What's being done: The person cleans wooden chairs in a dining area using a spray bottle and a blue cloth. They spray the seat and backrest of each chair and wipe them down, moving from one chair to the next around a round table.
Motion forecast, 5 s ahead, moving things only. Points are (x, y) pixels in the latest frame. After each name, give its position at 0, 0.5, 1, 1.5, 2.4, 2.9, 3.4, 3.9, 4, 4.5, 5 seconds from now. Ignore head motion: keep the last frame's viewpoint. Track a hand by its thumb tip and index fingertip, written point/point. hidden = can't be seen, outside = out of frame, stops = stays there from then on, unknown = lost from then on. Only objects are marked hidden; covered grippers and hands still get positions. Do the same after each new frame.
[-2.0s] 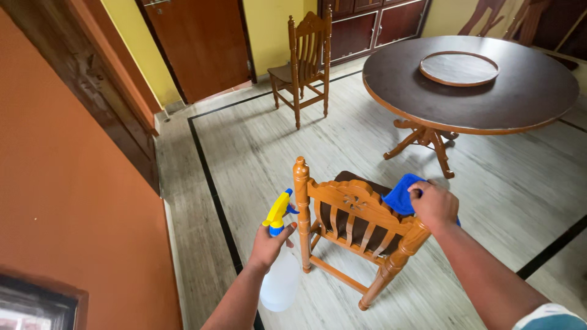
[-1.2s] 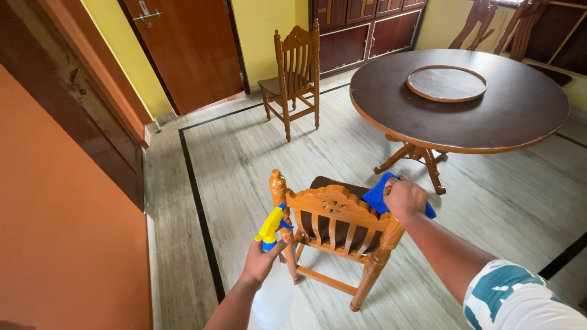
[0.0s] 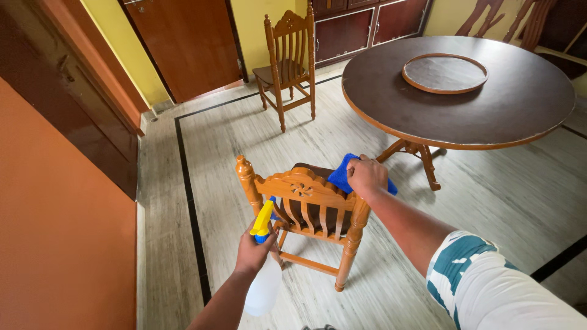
spray bottle with yellow and blue trigger: (262, 266) (264, 267) (268, 273) (259, 267) (239, 260) (226, 258) (247, 248) (235, 243) (229, 244) (220, 252) (236, 251)
blue cloth: (349, 174) (349, 177) (346, 175) (364, 160) (314, 200) (298, 206) (360, 220) (321, 207) (308, 207) (310, 218) (357, 226)
left hand: (274, 234)/(270, 219) (273, 240)/(268, 223) (282, 249)/(274, 226) (268, 245)/(264, 225) (251, 250)/(248, 231) (237, 253)/(237, 231) (259, 242)/(256, 221) (246, 241)/(245, 219) (242, 242)/(241, 220) (232, 247)/(229, 224) (247, 240)/(244, 222)
right hand: (351, 170)/(351, 172) (351, 173)/(350, 174) (349, 172)/(347, 172) (375, 167)/(373, 153) (303, 220)/(291, 206) (288, 222)/(270, 215) (357, 238)/(337, 231) (310, 217)/(294, 211) (297, 213)/(282, 210) (288, 226)/(285, 220) (348, 234)/(333, 229)

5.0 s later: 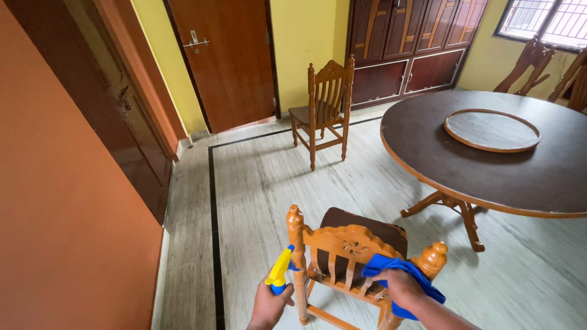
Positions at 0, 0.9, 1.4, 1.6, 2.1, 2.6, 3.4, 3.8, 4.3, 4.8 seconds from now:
spray bottle with yellow and blue trigger: (278, 297) (267, 297) (260, 293) (267, 290) (277, 286) (292, 288) (281, 287) (282, 291) (256, 295) (225, 297)
blue cloth: (402, 279) (359, 266) (337, 256) (356, 256) (395, 260) (466, 263) (410, 245) (410, 243) (416, 196) (346, 198)
left hand: (291, 286)/(287, 265) (282, 291)/(277, 266) (272, 290)/(270, 264) (280, 287)/(277, 262) (292, 281)/(287, 266) (303, 272)/(300, 265) (298, 280)/(293, 272) (294, 277)/(291, 275) (268, 275)/(266, 262) (231, 274)/(227, 256)
right hand: (391, 287)/(374, 279) (345, 264)/(329, 260) (329, 258)/(311, 248) (348, 261)/(329, 248) (395, 267)/(379, 251) (497, 268)/(487, 229) (417, 244)/(413, 225) (416, 236)/(424, 219) (435, 197)/(434, 171) (362, 191)/(359, 153)

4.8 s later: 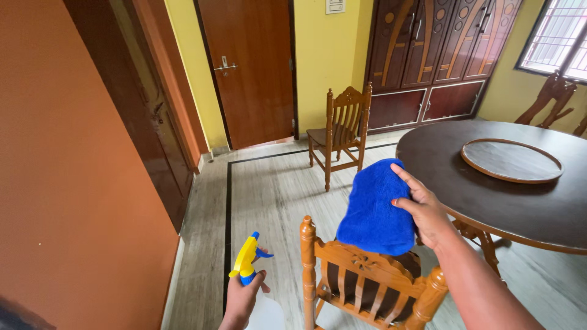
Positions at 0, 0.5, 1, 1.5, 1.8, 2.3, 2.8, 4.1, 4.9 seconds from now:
spray bottle with yellow and blue trigger: (257, 295) (241, 268) (226, 264) (227, 241) (226, 225) (220, 207) (197, 193) (210, 176) (223, 156)
blue cloth: (377, 209) (256, 170) (209, 202) (214, 176) (215, 165) (222, 131) (195, 96) (238, 146) (218, 111)
left hand: (264, 274)/(261, 258) (246, 242)/(244, 241) (234, 223)/(226, 212) (230, 204)/(234, 200) (225, 195)/(227, 193) (225, 188)/(224, 188) (205, 184)/(208, 171) (217, 147)/(216, 148) (230, 134)/(231, 137)
right hand: (393, 203)/(392, 168) (283, 154)/(270, 125) (218, 184)/(214, 165) (213, 175)/(201, 169) (210, 141)/(201, 138) (226, 98)/(227, 96) (182, 58)/(187, 57) (272, 125)/(270, 130) (228, 121)/(222, 108)

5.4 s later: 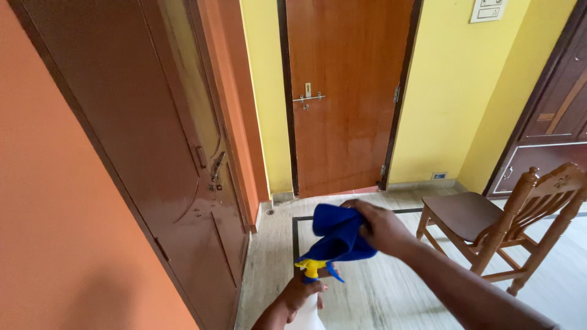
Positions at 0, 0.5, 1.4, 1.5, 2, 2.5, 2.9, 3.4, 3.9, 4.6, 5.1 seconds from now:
spray bottle with yellow and blue trigger: (309, 305) (281, 298) (324, 210) (326, 204) (325, 188) (293, 166) (274, 163) (239, 137) (194, 116) (227, 59) (354, 60)
blue cloth: (339, 235) (346, 228) (350, 162) (351, 157) (355, 147) (341, 129) (324, 125) (298, 114) (278, 97) (315, 5) outside
left hand: (324, 286)/(318, 264) (293, 286)/(300, 272) (336, 200)/(332, 197) (339, 193)/(336, 189) (334, 176)/(332, 169) (300, 155)/(302, 148) (281, 151)/(279, 150) (240, 120)/(236, 108) (188, 88)/(174, 69) outside outside
right hand: (365, 229)/(347, 206) (363, 213)/(350, 194) (359, 159)/(353, 151) (359, 157)/(353, 150) (359, 130)/(359, 129) (344, 108)/(346, 110) (326, 102)/(330, 94) (302, 99)/(297, 106) (283, 94)/(279, 91) (323, 5)/outside (352, 16)/outside

